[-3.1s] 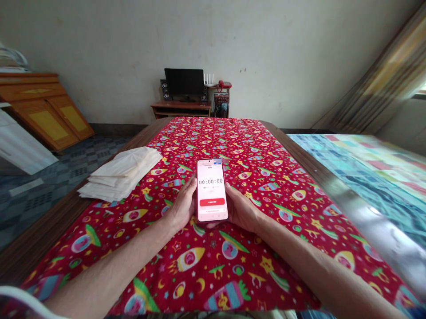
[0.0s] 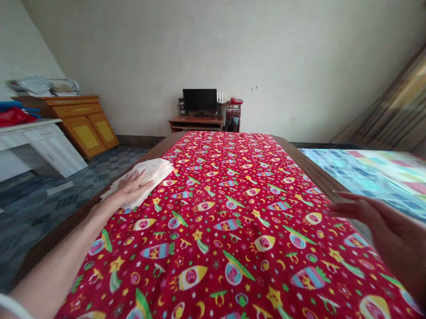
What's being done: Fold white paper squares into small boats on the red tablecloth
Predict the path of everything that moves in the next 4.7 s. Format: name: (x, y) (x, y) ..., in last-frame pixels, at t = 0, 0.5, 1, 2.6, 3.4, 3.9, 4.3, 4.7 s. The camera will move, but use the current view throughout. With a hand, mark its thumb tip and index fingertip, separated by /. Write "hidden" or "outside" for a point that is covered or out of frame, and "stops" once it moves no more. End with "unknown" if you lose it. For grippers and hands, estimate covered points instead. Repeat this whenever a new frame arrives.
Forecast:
stack of white paper squares: (141, 181) (146, 187) hidden hidden (147, 192) stops
white paper square: hidden hidden hidden hidden (213, 190) (224, 198) (228, 206) (229, 211)
white paper square: hidden hidden hidden hidden (211, 189) (223, 197) (227, 205) (228, 210)

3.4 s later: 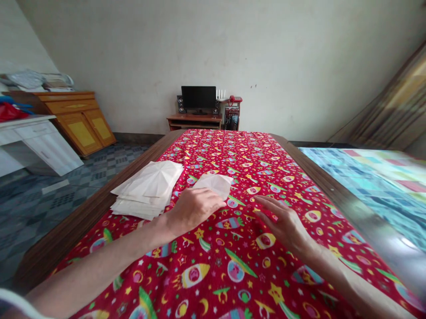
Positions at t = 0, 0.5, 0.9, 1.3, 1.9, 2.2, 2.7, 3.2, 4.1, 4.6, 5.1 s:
white paper square: (214, 188) (225, 196) (229, 204) (230, 209) (230, 209) (231, 207) (231, 208) (229, 206) (229, 206) (232, 201) (232, 199)
white paper square: (214, 187) (225, 195) (228, 203) (230, 208) (229, 208) (229, 206) (223, 205) (163, 176) (163, 188) stops
left hand: (223, 205)/(223, 207) (232, 222)/(237, 219) (209, 215)/(220, 209) (206, 212)/(218, 215) (211, 213)/(208, 218) (210, 213)/(208, 218) (201, 210)/(214, 204) (135, 186)/(155, 174) (178, 207)/(197, 199) (211, 211)/(217, 213) (214, 200)/(211, 207)
right hand: (259, 211)/(252, 198) (246, 217)/(237, 218) (256, 216)/(245, 216) (256, 216)/(247, 220) (254, 217)/(248, 220) (253, 217)/(245, 219) (254, 222)/(244, 223) (254, 223)/(245, 224) (255, 223)/(244, 224) (254, 218)/(247, 218) (249, 201)/(254, 211)

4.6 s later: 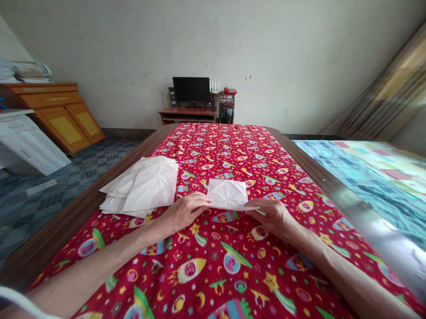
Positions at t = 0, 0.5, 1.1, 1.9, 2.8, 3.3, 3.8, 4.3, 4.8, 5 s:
left hand: (207, 205)/(213, 208) (209, 195)/(206, 202) (210, 193)/(206, 197) (225, 206)/(232, 197) (230, 214)/(240, 204) (229, 214)/(238, 205) (218, 217)/(229, 206) (232, 204)/(236, 193) (215, 202)/(217, 186) (218, 205)/(218, 186)
right hand: (250, 211)/(243, 211) (245, 195)/(249, 204) (245, 194)/(249, 201) (246, 193)/(249, 200) (246, 193)/(248, 200) (236, 212)/(230, 198) (249, 225)/(241, 205) (236, 203)/(230, 197) (243, 197)/(241, 186) (229, 210)/(226, 197)

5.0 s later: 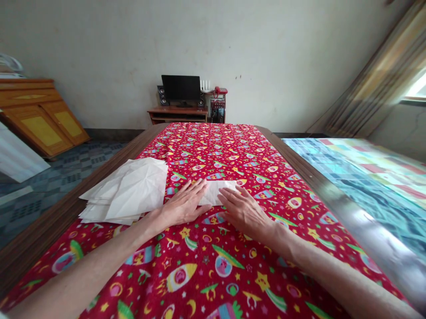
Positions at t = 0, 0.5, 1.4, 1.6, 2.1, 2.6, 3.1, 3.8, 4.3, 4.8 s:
left hand: (210, 206)/(209, 187) (205, 207)/(210, 190) (209, 206)/(214, 208) (209, 200)/(209, 205) (214, 193)/(208, 198) (213, 192)/(210, 184) (220, 215)/(227, 200) (220, 214)/(228, 199) (211, 214)/(217, 201) (219, 204)/(223, 193)
right hand: (221, 211)/(218, 197) (225, 206)/(219, 205) (236, 210)/(234, 213) (235, 206)/(236, 212) (235, 197)/(239, 206) (235, 195)/(240, 202) (235, 196)/(240, 202) (226, 221)/(221, 201) (235, 218)/(228, 208) (233, 202)/(228, 192)

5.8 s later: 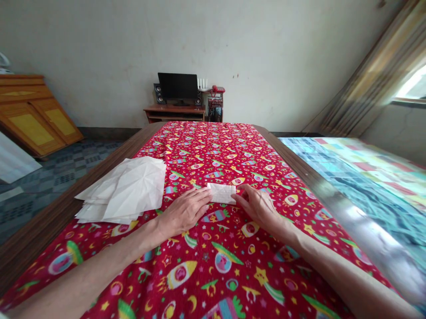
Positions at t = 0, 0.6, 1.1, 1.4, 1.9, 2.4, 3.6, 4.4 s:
white paper square: (222, 194) (221, 193) (221, 194) (221, 194) (221, 194) (224, 185) (218, 197) (218, 195)
left hand: (208, 207)/(214, 197) (207, 206)/(215, 196) (207, 206)/(215, 197) (207, 207)/(215, 197) (207, 206)/(215, 197) (207, 198)/(213, 175) (208, 207)/(204, 215) (210, 215)/(226, 209)
right hand: (235, 196)/(237, 192) (234, 197)/(235, 195) (233, 195)/(236, 197) (234, 196)/(236, 200) (233, 196)/(235, 202) (233, 201)/(233, 203) (228, 206)/(230, 207) (229, 208)/(227, 209)

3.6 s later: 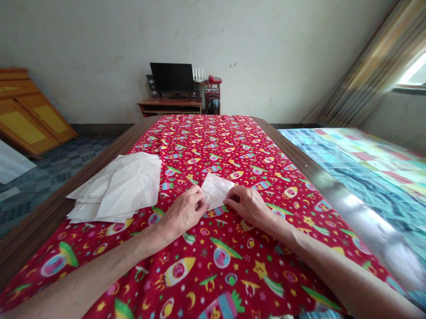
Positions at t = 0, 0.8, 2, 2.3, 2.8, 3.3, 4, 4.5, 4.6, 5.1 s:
left hand: (206, 202)/(201, 211) (208, 210)/(224, 204) (203, 218)/(215, 210) (204, 218)/(216, 209) (205, 218)/(217, 209) (196, 220)/(211, 213) (205, 217)/(217, 210) (199, 214)/(214, 209) (197, 208)/(212, 205) (202, 206)/(218, 201)
right hand: (226, 201)/(228, 202) (227, 202)/(225, 203) (229, 209)/(226, 209) (228, 213)/(225, 210) (225, 215)/(223, 212) (231, 209)/(229, 209) (230, 205)/(229, 209) (235, 188)/(225, 185) (236, 189)/(229, 188) (238, 217)/(225, 211)

